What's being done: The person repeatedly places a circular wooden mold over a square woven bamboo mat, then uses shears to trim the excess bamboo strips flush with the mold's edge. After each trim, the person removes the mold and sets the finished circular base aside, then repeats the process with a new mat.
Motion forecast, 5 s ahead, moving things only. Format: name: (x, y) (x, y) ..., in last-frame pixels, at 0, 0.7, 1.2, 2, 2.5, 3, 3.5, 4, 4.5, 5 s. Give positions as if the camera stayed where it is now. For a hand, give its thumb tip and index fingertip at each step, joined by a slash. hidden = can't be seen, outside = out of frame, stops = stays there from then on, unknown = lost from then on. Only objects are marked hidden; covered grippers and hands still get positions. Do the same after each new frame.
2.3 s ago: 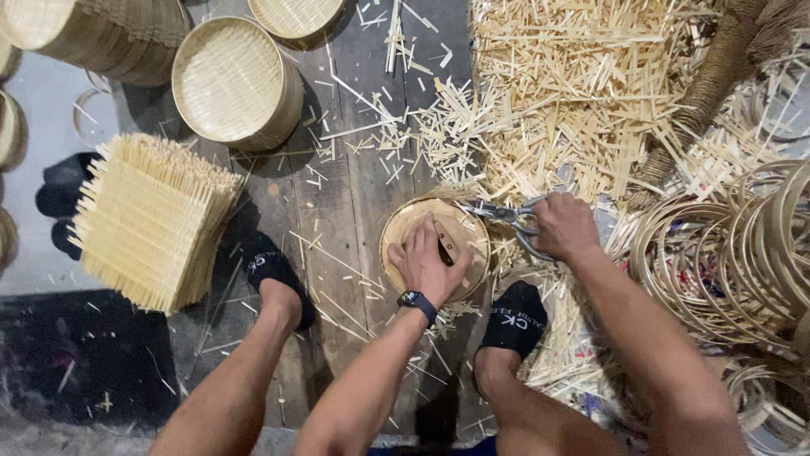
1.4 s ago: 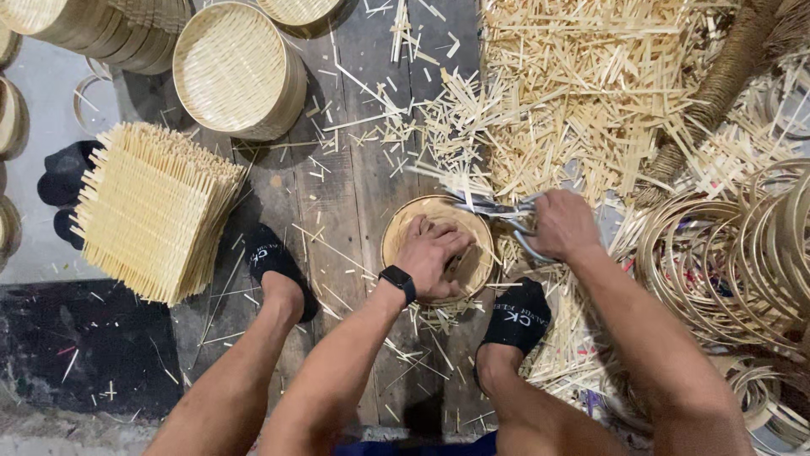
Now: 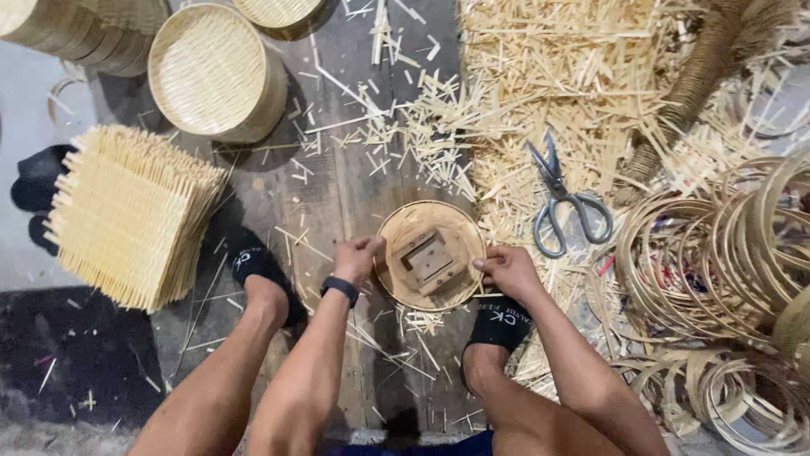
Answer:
round wooden mold: (430, 255) (429, 235) (444, 232) (542, 251) (447, 251) (442, 256) (448, 258) (444, 255) (427, 205) (425, 204)
round woven bamboo tray: (430, 256) (429, 236) (428, 229) (378, 220) (295, 88) (209, 54) (200, 48) (195, 54) stops
woven bamboo mat: (124, 219) (124, 219) (124, 219) (124, 219) (124, 219) (124, 219) (124, 219) (124, 219) (124, 219) (103, 193)
left hand: (382, 237)/(378, 236) (408, 275)/(415, 270) (411, 260)/(405, 234) (419, 244)/(399, 214) (294, 170)/(306, 152) (236, 117)/(245, 100) (237, 115)/(241, 95) (232, 114)/(227, 87) (255, 188)/(276, 170) (178, 225)/(173, 228)
right hand: (475, 262)/(479, 259) (470, 265)/(469, 269) (448, 260)/(478, 223) (588, 259)/(561, 227) (481, 263)/(472, 243) (529, 245)/(500, 244) (520, 257)/(502, 249) (497, 258)/(498, 243) (464, 261)/(460, 265) (472, 260)/(469, 267)

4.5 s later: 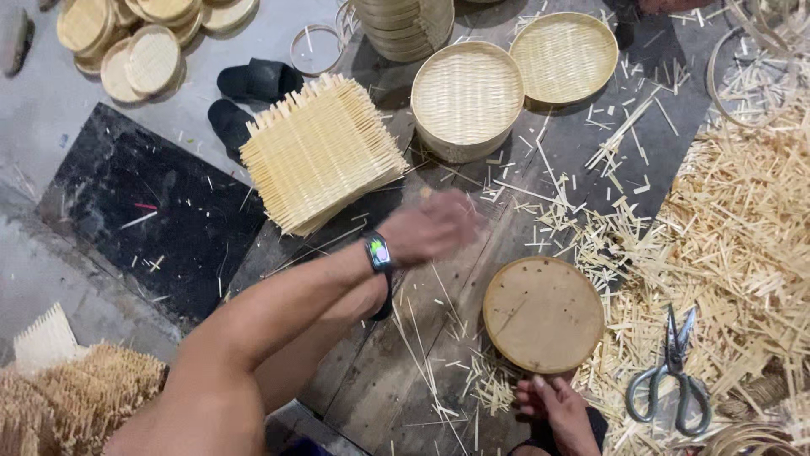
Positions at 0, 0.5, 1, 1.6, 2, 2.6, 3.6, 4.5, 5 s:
woven bamboo mat: (320, 152) (320, 146) (331, 161) (548, 334) (547, 322) (514, 341) (533, 343) stops
curved bamboo rim strip: hidden hidden hidden hidden hidden hidden outside outside (588, 448)
left hand: (447, 222)/(480, 223) (336, 197)/(330, 195) (348, 226)/(347, 217) (502, 380)/(536, 372) (484, 293)/(471, 270) (450, 307)/(442, 298) (493, 273)/(474, 238) (646, 358)/(639, 438) (603, 343)/(608, 355)
right hand: (538, 380)/(529, 380) (545, 384)/(536, 388) (544, 380)/(533, 383) (597, 367)/(592, 361) (589, 353)/(597, 347) (569, 372)/(599, 370) outside (638, 452)/(651, 442) (695, 376)/(702, 367)

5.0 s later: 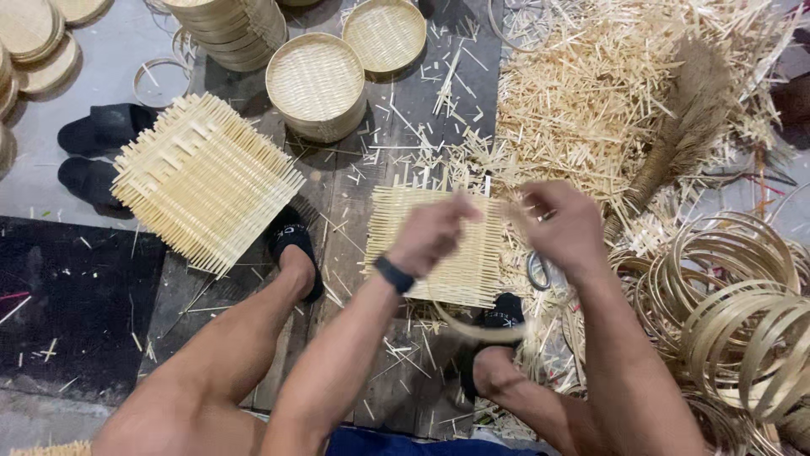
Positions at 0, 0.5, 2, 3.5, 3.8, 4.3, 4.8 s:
curved bamboo rim strip: (481, 285) (468, 264) (434, 253) (442, 260) (442, 262) (442, 261) (435, 259)
left hand: (462, 207)/(471, 217) (417, 184)/(408, 206) (387, 244)/(382, 237) (435, 216)/(435, 211) (436, 219)/(436, 211) (436, 218)/(436, 213) (436, 212)/(436, 210)
right hand: (516, 196)/(523, 192) (544, 207)/(548, 234) (480, 253)/(485, 246) (410, 311)/(411, 269) (420, 300)/(414, 267) (402, 315)/(411, 270) (450, 222)/(466, 212)

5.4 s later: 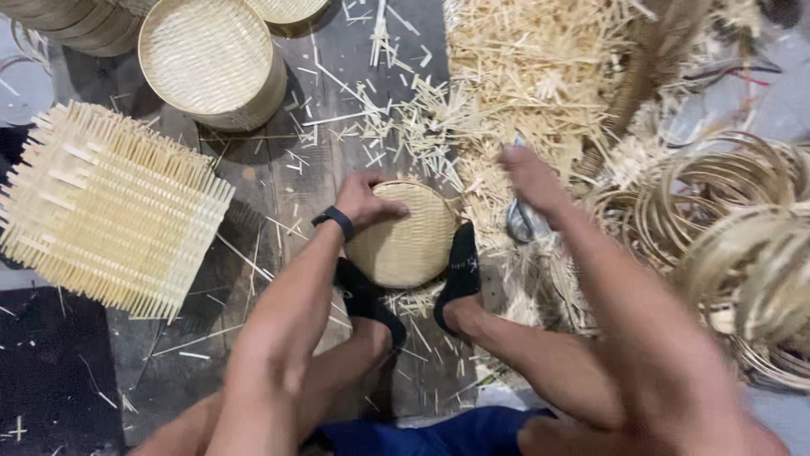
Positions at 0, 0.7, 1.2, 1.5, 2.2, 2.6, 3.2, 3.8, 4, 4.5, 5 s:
metal shears: (520, 209) (521, 197) (516, 217) (467, 223) (478, 209) (476, 209) (475, 208) (454, 201) (474, 202) (466, 209) (467, 212)
round wooden mold: hidden (395, 218) (401, 221) (403, 223) (411, 226) (412, 233) (411, 230) (406, 239) (399, 224) (406, 231) (404, 233)
left hand: (405, 204)/(398, 183) (430, 227)/(363, 190) (421, 251)/(401, 190) (417, 251)/(405, 189) (430, 258)/(408, 197) (414, 266)/(423, 205) (435, 254)/(420, 211) (407, 283)/(430, 237) (432, 250)/(401, 196) (424, 256)/(394, 202) (413, 264)/(410, 204)
right hand: (500, 154)/(493, 157) (515, 230)/(531, 209) (483, 241)/(491, 245) (454, 244)/(456, 254) (479, 213)/(496, 205) (481, 222)/(500, 206) (477, 217)/(499, 208) (468, 210)/(483, 192) (478, 221)/(503, 212) (481, 220)/(491, 215) (469, 218)/(485, 198)

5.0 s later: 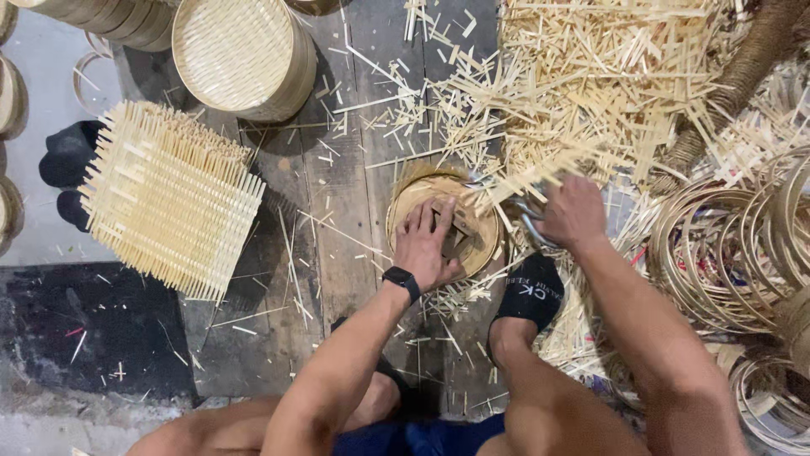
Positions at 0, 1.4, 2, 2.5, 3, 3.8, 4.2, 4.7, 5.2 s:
metal shears: (519, 205) (514, 201) (575, 165) (595, 176) stops
round wooden mold: (443, 228) (438, 232) (443, 236) (448, 240) (454, 241) (452, 216) (446, 215) (476, 213) (538, 243)
woven bamboo mat: (443, 228) (438, 233) (443, 238) (447, 239) (452, 242) (452, 217) (445, 216) (467, 206) (410, 212)
left hand: (453, 262)/(450, 196) (439, 277)/(468, 241) (467, 263)/(472, 247) (443, 176)/(437, 179) (445, 178)/(436, 177) (425, 253)/(430, 249) (421, 255)/(420, 255) (440, 233)/(439, 208) (380, 188)/(360, 173)
right hand: (522, 210)/(546, 186) (524, 212)/(550, 206) (560, 196)/(594, 203) (498, 229)/(507, 222) (500, 233)/(509, 231) (492, 253)/(488, 256) (492, 238)/(499, 235) (495, 221)/(477, 217) (583, 242)/(548, 226)

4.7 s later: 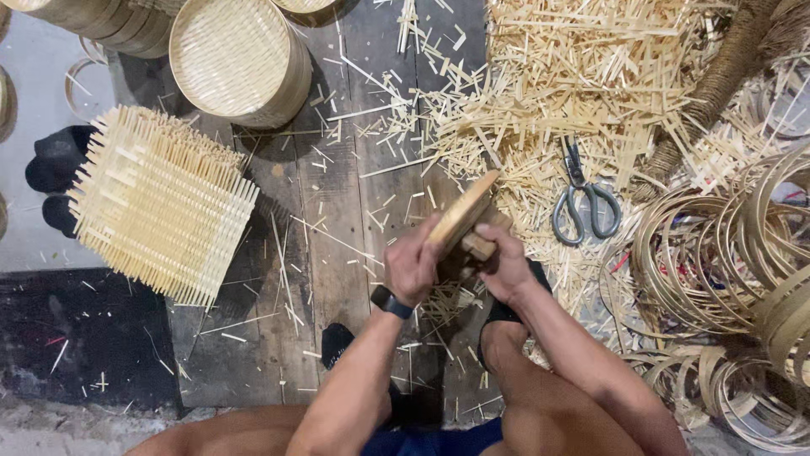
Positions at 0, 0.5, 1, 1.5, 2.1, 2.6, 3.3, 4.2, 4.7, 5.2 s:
round wooden mold: (466, 219) (526, 249) (495, 269) (501, 270) (489, 266) (429, 209) (432, 210) hidden hidden hidden
woven bamboo mat: (457, 213) (401, 220) (396, 179) (220, 35) (226, 42) stops
woven bamboo mat: (163, 209) (163, 209) (163, 209) (163, 209) (163, 209) (163, 209) (274, 161) (423, 215) (420, 229) (420, 229)
left hand: (431, 238)/(430, 214) (372, 195)/(352, 181) (409, 244)/(418, 216) (251, 110)/(258, 85) (333, 149)/(308, 109) (352, 204)/(342, 193) (320, 249)/(308, 213) (368, 227)/(364, 220) (308, 219)/(285, 212) (343, 198)/(321, 179)
right hand: (484, 227)/(467, 224) (568, 248)/(535, 233) (527, 268)/(504, 262) (536, 270)/(514, 265) (530, 262)/(501, 259) (482, 221)/(472, 223) (511, 215)/(485, 221) (474, 223)/(482, 211) outside outside

